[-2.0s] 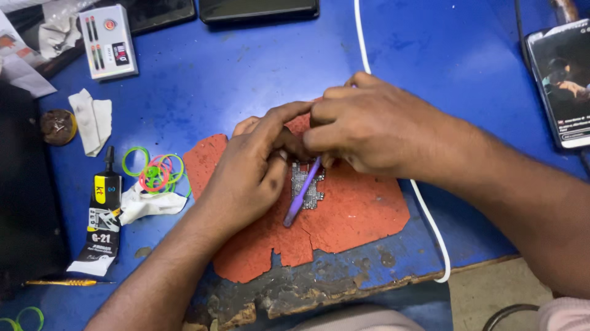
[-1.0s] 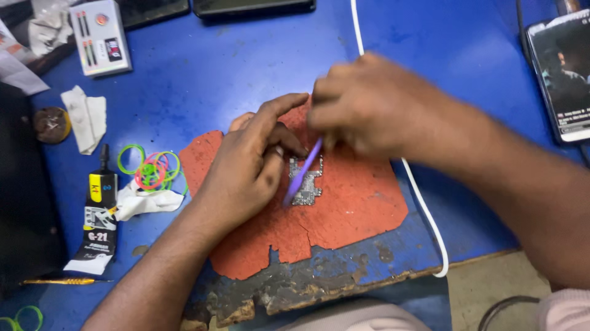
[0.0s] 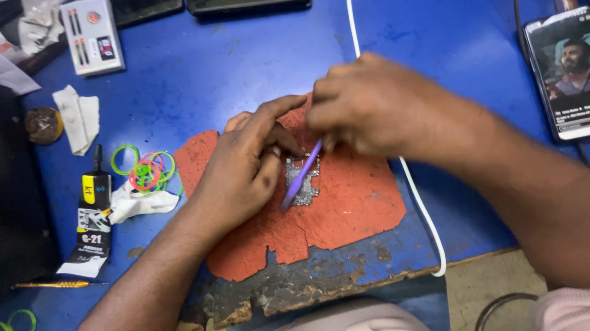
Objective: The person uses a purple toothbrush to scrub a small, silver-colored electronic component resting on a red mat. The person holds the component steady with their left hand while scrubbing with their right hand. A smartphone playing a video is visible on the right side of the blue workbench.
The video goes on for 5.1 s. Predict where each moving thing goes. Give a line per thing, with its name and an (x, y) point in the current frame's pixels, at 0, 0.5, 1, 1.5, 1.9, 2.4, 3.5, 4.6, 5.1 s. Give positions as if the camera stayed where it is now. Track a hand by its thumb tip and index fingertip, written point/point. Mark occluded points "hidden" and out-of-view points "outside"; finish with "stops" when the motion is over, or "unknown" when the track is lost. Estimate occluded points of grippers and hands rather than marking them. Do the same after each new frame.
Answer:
purple toothbrush: (313, 156) (318, 140) (312, 167) (318, 141) (313, 151) (320, 151) (316, 138) (306, 164) (320, 132)
right hand: (331, 142)/(319, 135) (342, 122)/(332, 120) (335, 149)/(327, 142) (340, 127)/(331, 120) (340, 138)/(328, 130) (352, 127)/(327, 125) (344, 123)/(328, 119) (326, 143)/(320, 139) (341, 108)/(334, 105)

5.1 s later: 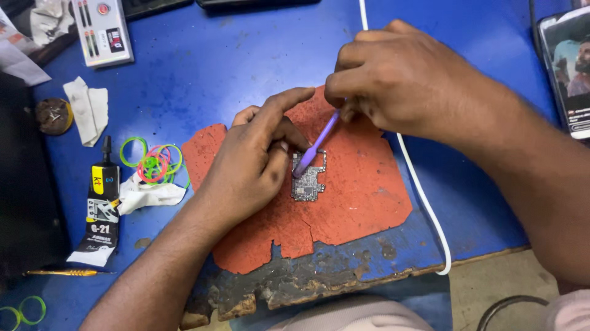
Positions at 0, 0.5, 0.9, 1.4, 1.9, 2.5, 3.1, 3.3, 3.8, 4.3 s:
purple toothbrush: (326, 130) (310, 160) (321, 138) (313, 159) (324, 146) (318, 165) (314, 168) (327, 131) (314, 162) (319, 137)
right hand: (348, 106)/(340, 102) (329, 144)/(324, 141) (348, 122)/(338, 121) (334, 138)/(327, 138) (344, 127)/(334, 121) (345, 146)/(332, 140) (342, 145)/(321, 142) (347, 116)/(342, 108) (346, 140)/(317, 139) (347, 117)/(336, 117)

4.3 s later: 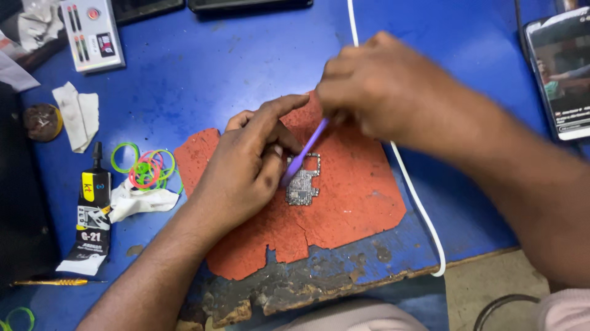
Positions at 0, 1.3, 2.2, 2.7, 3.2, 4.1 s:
purple toothbrush: (314, 137) (317, 139) (324, 139) (316, 155) (329, 136) (307, 165)
right hand: (342, 116)/(332, 116) (350, 119)/(330, 115) (355, 116)/(341, 114) (361, 136)/(341, 133) (357, 116)/(347, 110) (340, 142)/(322, 141)

